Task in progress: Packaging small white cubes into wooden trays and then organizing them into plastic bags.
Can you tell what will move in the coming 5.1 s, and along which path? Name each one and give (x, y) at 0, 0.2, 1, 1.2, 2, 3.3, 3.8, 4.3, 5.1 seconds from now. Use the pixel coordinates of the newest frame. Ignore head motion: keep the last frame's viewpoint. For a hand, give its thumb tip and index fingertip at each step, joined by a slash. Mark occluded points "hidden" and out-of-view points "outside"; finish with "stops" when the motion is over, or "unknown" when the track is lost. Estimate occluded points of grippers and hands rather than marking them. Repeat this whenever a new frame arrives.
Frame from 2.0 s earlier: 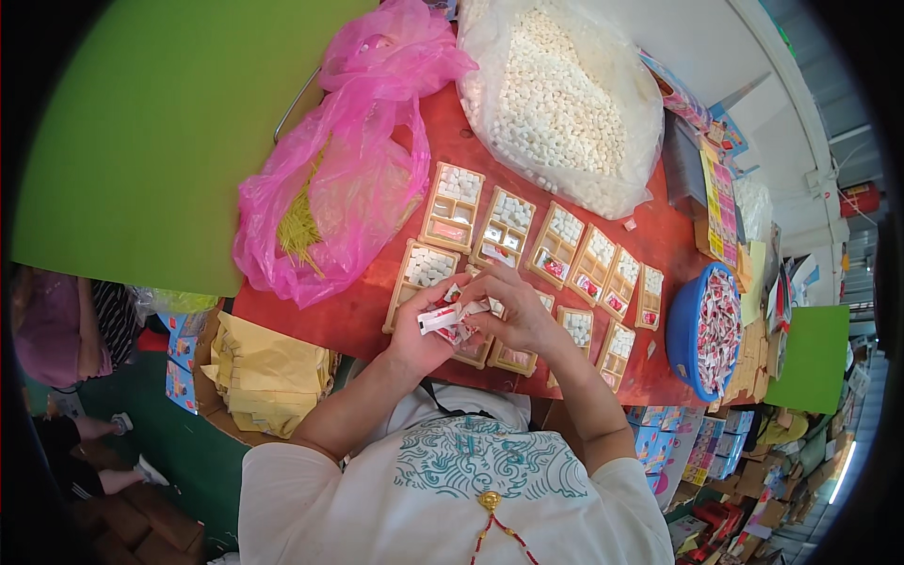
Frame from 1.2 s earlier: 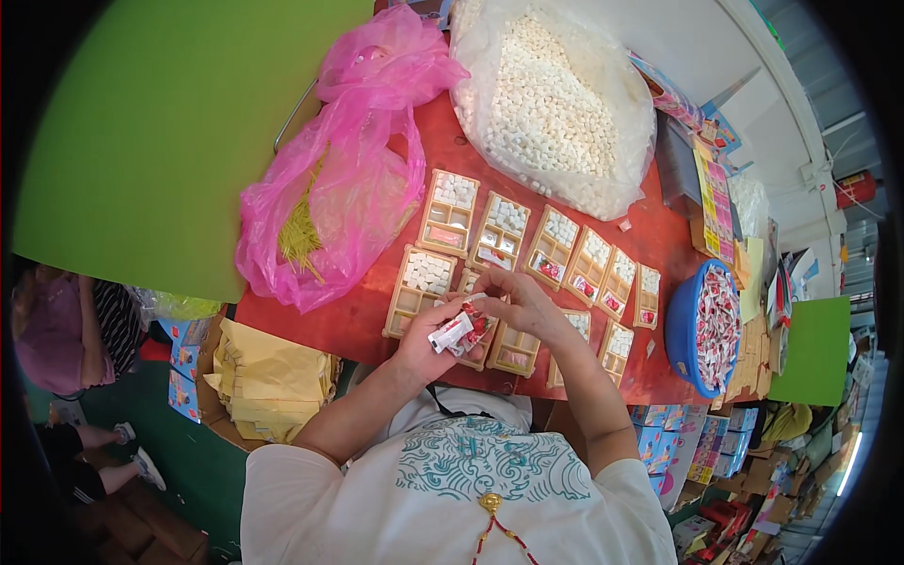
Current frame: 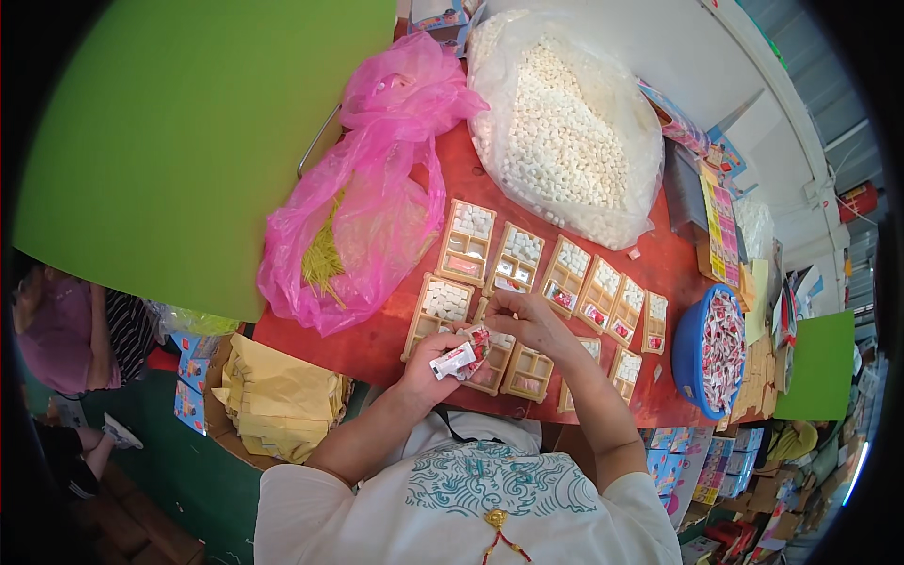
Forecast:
bunch of red and white sachets: (459, 357) (450, 360) (464, 399) (459, 408) (454, 419) (468, 433) (460, 428) (463, 434) (482, 420)
strawberry print sachet: hidden hidden (462, 363) (462, 364) (446, 352) (433, 353) stops
strawberry print sachet: hidden hidden hidden hidden hidden (487, 390) (478, 368) stops
left hand: (458, 337)/(476, 333) (452, 339)/(465, 331) (477, 379)/(494, 373) (472, 384)/(487, 377) (458, 388)/(475, 385) (487, 403)/(497, 401) (472, 397)/(489, 400) (484, 414)/(498, 406) (486, 389)/(503, 397)
right hand: (490, 321)/(492, 321) (486, 281)/(488, 284) (466, 363)/(471, 357) (465, 355)/(467, 355) (451, 343)/(453, 342) (496, 391)/(496, 386) (491, 371)/(491, 366) (477, 436)/(476, 427) (531, 392)/(534, 382)

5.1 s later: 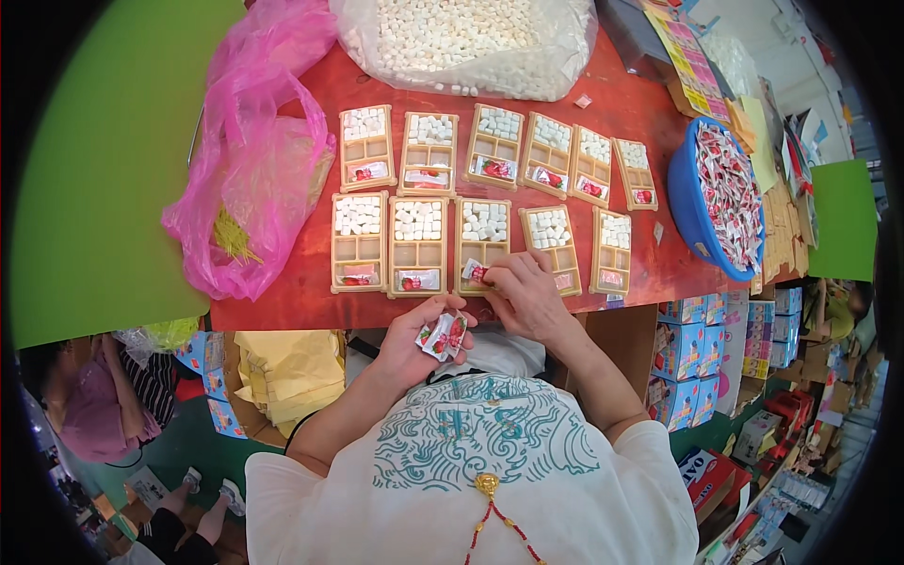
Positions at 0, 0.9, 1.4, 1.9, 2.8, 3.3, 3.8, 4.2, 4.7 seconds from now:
bunch of red and white sachets: (442, 336) (450, 329) (496, 334) (496, 329) (501, 347) (499, 341) (500, 344) (481, 317) (350, 185)
strawberry print sachet: hidden hidden hidden hidden (572, 307) (618, 276) (614, 281) hidden hidden
left hand: (436, 300)/(459, 303) (450, 294)/(477, 289) (507, 305)/(533, 302) (506, 301)/(531, 301) (524, 308)/(547, 315) (518, 302)/(540, 308) (516, 302)/(539, 310) (494, 269)/(526, 272) (344, 131)/(375, 121)
right hand: (494, 289)/(490, 276) (484, 345)/(473, 324) (523, 349)/(520, 329) (560, 303)/(564, 282) (558, 319)/(565, 310) (612, 289)/(615, 274) (609, 299)/(611, 283) (588, 221)/(595, 196) (592, 226)/(594, 201)

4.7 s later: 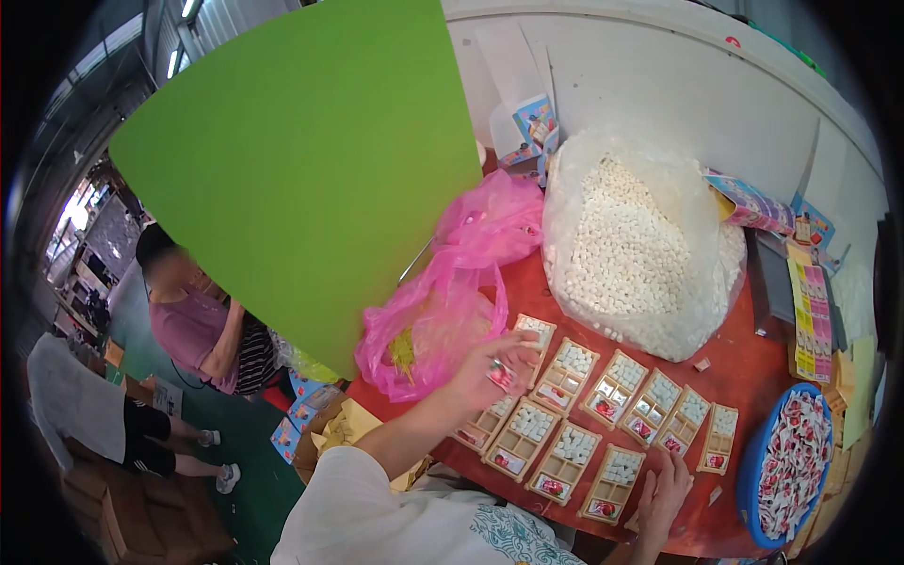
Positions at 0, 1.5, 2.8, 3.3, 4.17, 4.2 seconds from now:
left hand: (515, 339)/(538, 342) (679, 562)/(717, 554) (545, 346)/(543, 308) (539, 355)/(530, 316) (548, 368)/(560, 346) (549, 367)/(561, 345)
right hand: (656, 475)/(668, 456) (792, 470)/(806, 457) (635, 467)/(644, 445) (691, 391)/(694, 385) (770, 290)/(780, 284) (768, 288)/(777, 281)

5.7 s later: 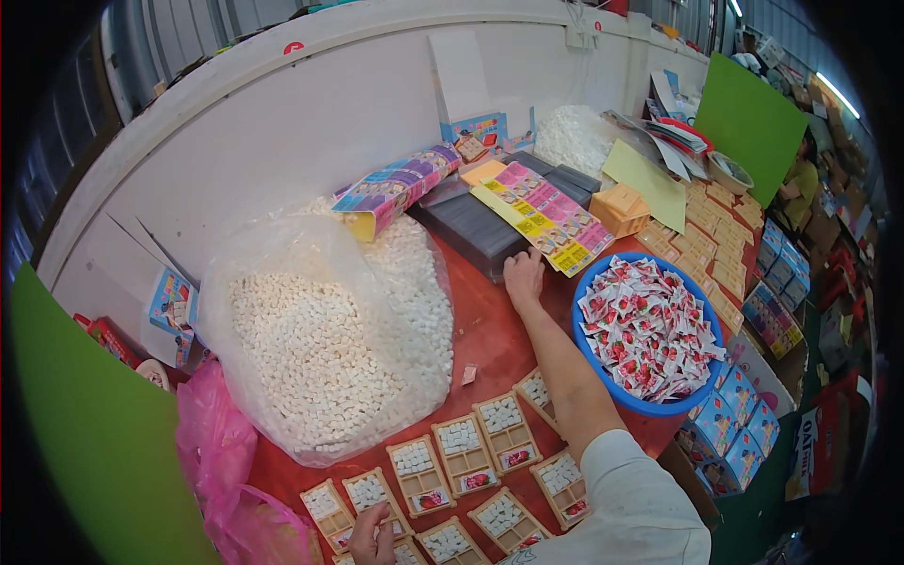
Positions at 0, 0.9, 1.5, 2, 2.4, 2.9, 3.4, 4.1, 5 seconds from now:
stack of clear plastic covers: (511, 266) (418, 478) (443, 511) (442, 527) (415, 538) (422, 535) (429, 537) (437, 547) (444, 543)
left hand: (387, 522)/(383, 505) (414, 490)/(419, 455) (466, 540)/(428, 486) (465, 559)/(430, 503) outside/(400, 512) (434, 561)/(404, 508) (440, 553)/(409, 506) (448, 564)/(416, 513) (448, 557)/(433, 511)
right hand: (513, 263)/(515, 255) (438, 522)/(405, 485) (451, 538)/(449, 531) (453, 545)/(448, 540) (425, 549)/(424, 549) (427, 544)/(428, 546) (439, 539)/(430, 536) (447, 547)/(440, 549) (453, 540)/(452, 544)

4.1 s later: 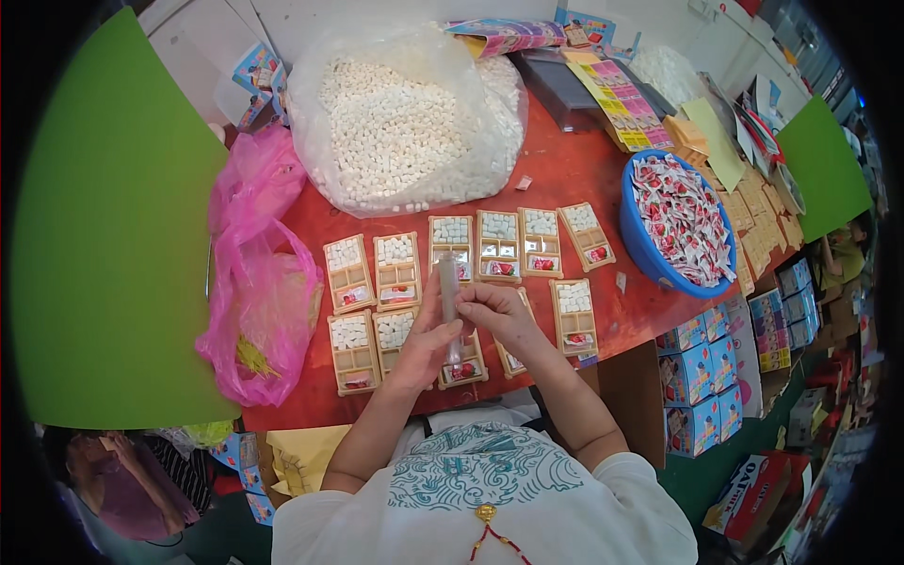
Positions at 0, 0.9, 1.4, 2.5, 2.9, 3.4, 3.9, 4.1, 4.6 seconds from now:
stack of clear plastic covers: (451, 305) (457, 308) (459, 309) (462, 313) stops
left hand: (458, 322)/(441, 271) (457, 322)/(455, 278) (458, 325)/(456, 278) (461, 329)/(461, 282) stops
right hand: (462, 306)/(452, 309) (470, 302)/(466, 308) (470, 293)/(462, 299) (471, 298)/(467, 305) stops

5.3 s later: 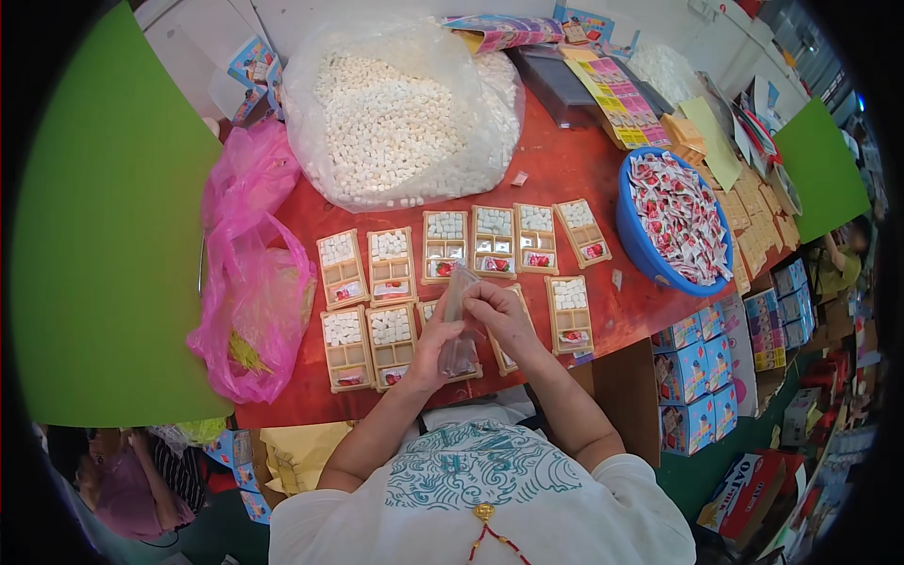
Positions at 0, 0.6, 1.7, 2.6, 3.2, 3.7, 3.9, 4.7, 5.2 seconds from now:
stack of clear plastic covers: (458, 318) (453, 318) (440, 312) (452, 303) (461, 317) (470, 315) (475, 306) (479, 320) (479, 320)
left hand: (458, 323)/(460, 285) (443, 312)/(454, 289) (434, 316)/(440, 280) (430, 299)/(474, 290) (440, 319)/(454, 305) (454, 315)/(465, 305) (452, 318)/(455, 298) (473, 329)/(479, 335) (475, 337)/(482, 338)
right hand: (467, 301)/(462, 306) (470, 298)/(467, 304) (561, 148)/(560, 151) (482, 262)/(473, 248) (467, 315)/(444, 253) (465, 284)/(461, 239) (471, 272)/(473, 233) (468, 288)/(463, 250) (468, 293)/(462, 255)

